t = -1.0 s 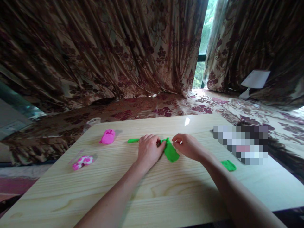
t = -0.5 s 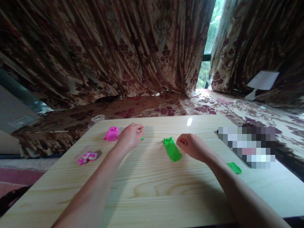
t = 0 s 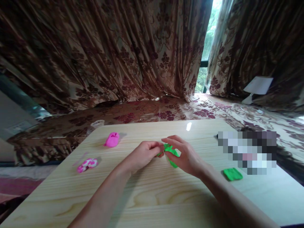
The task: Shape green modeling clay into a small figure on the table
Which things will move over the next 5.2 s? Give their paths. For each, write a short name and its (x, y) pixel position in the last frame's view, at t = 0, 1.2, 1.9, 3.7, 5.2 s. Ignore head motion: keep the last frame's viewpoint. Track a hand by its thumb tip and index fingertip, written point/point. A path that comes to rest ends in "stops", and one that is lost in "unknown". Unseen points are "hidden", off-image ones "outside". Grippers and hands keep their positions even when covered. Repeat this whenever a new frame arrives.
green clay lump: (161, 151) (153, 142) hidden (114, 154) (114, 154)
left hand: (163, 148)/(166, 153) (151, 142)/(154, 142) (141, 141)/(140, 135) (145, 129)/(163, 122) (150, 130)/(164, 122)
right hand: (169, 153)/(162, 141) (183, 133)/(181, 133) (184, 134)/(178, 131) (145, 153)/(149, 130) (140, 151)/(140, 129)

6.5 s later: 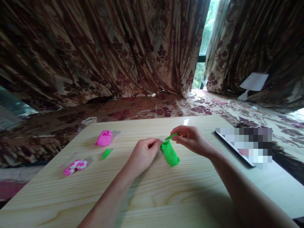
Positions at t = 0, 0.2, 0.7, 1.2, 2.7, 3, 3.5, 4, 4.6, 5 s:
small green clay roll: (171, 136) (174, 149) (173, 156) (173, 157) (173, 149) (170, 143) (170, 144) (169, 135) (179, 124) (177, 127)
left hand: (163, 144)/(166, 150) (164, 154)/(167, 156) (164, 158)/(168, 160) (168, 163)/(169, 162) (169, 152)/(171, 154) (168, 148)/(170, 151) (166, 145)/(168, 153) (161, 141)/(163, 147) (103, 145)/(100, 145) (103, 155)/(108, 154)
right hand: (174, 140)/(170, 138) (178, 149)/(173, 150) (178, 158)/(174, 162) (179, 159)/(174, 163) (176, 151)/(169, 151) (173, 146)/(167, 144) (171, 148)/(165, 147) (176, 134)/(174, 132) (186, 121)/(185, 118) (183, 124)/(181, 122)

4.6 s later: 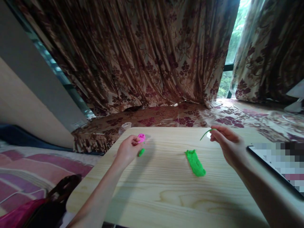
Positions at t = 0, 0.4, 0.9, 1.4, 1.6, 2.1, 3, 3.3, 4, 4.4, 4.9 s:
small green clay roll: (206, 133) (204, 135) (199, 138) (195, 145) (192, 145) (195, 147) (193, 145) (192, 143) stops
left hand: (144, 143)/(142, 143) (143, 151)/(145, 152) (195, 145)/(198, 143) (193, 145)/(196, 146) (191, 145)/(192, 143) (192, 145)/(194, 145) (192, 145)/(192, 145) (191, 145)/(190, 144) (191, 143)/(195, 144) (189, 142)/(191, 140) (191, 141)/(194, 140)
right hand: (213, 131)/(212, 128) (209, 133)/(208, 131) (203, 138)/(201, 135) (195, 147)/(192, 143) (194, 148)/(192, 145) (196, 143)/(193, 142) (196, 144)/(193, 147) (195, 148)/(191, 144) (196, 144)/(192, 143) (193, 148)/(188, 139) (195, 141)/(190, 131)

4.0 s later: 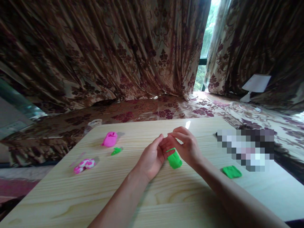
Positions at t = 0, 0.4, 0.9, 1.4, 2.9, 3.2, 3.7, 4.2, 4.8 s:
small green clay roll: (165, 139) (164, 139) (164, 138) hidden (173, 156) (172, 159) (173, 160) stops
left hand: (165, 138)/(169, 138) (163, 137)/(165, 134) (165, 136)/(168, 134) (126, 127)/(152, 117) (166, 160)/(172, 161) (168, 164)/(171, 166) (169, 165)/(172, 169) stops
right hand: (170, 138)/(167, 138) (167, 143)/(161, 134) (168, 135)/(163, 125) (128, 152)/(136, 123) (178, 160)/(174, 162) (177, 160)/(175, 163) (176, 161)/(175, 165) (177, 162)/(176, 165) (179, 161)/(176, 163)

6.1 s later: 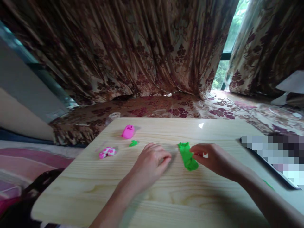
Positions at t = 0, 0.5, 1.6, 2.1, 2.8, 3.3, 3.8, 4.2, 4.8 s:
green clay lump: (133, 143) (136, 143) (189, 146) (189, 142) (189, 144) (165, 148) (143, 152) stops
small green clay roll: hidden hidden hidden hidden hidden (207, 127) (210, 164) (222, 227) hidden
left hand: (166, 157)/(169, 159) (140, 144)/(142, 141) (191, 147)/(192, 146) (191, 143)/(190, 143) (191, 142)/(192, 149) (171, 133)/(172, 133) (174, 157)/(176, 152) outside/(215, 214) unknown
right hand: (196, 156)/(191, 157) (196, 147)/(190, 146) (194, 152)/(186, 143) (196, 143)/(193, 141) (194, 148)/(189, 145) (211, 128)/(207, 129) (212, 169)/(204, 160) outside/(212, 219) outside/(204, 185)

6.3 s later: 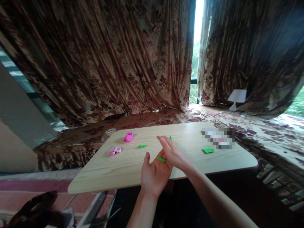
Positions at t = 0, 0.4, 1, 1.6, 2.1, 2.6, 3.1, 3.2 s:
small green clay roll: (162, 160) (171, 150) (174, 145) (174, 145) (173, 145) (174, 145) hidden hidden
left hand: (153, 152)/(165, 145) (164, 144)/(173, 142) (170, 150)/(171, 149) (171, 148)/(172, 146) (171, 148)/(172, 144) (172, 148)/(172, 147) stops
right hand: (162, 141)/(158, 136) (174, 152)/(172, 152) (178, 144)/(176, 143) (179, 145)/(175, 145) stops

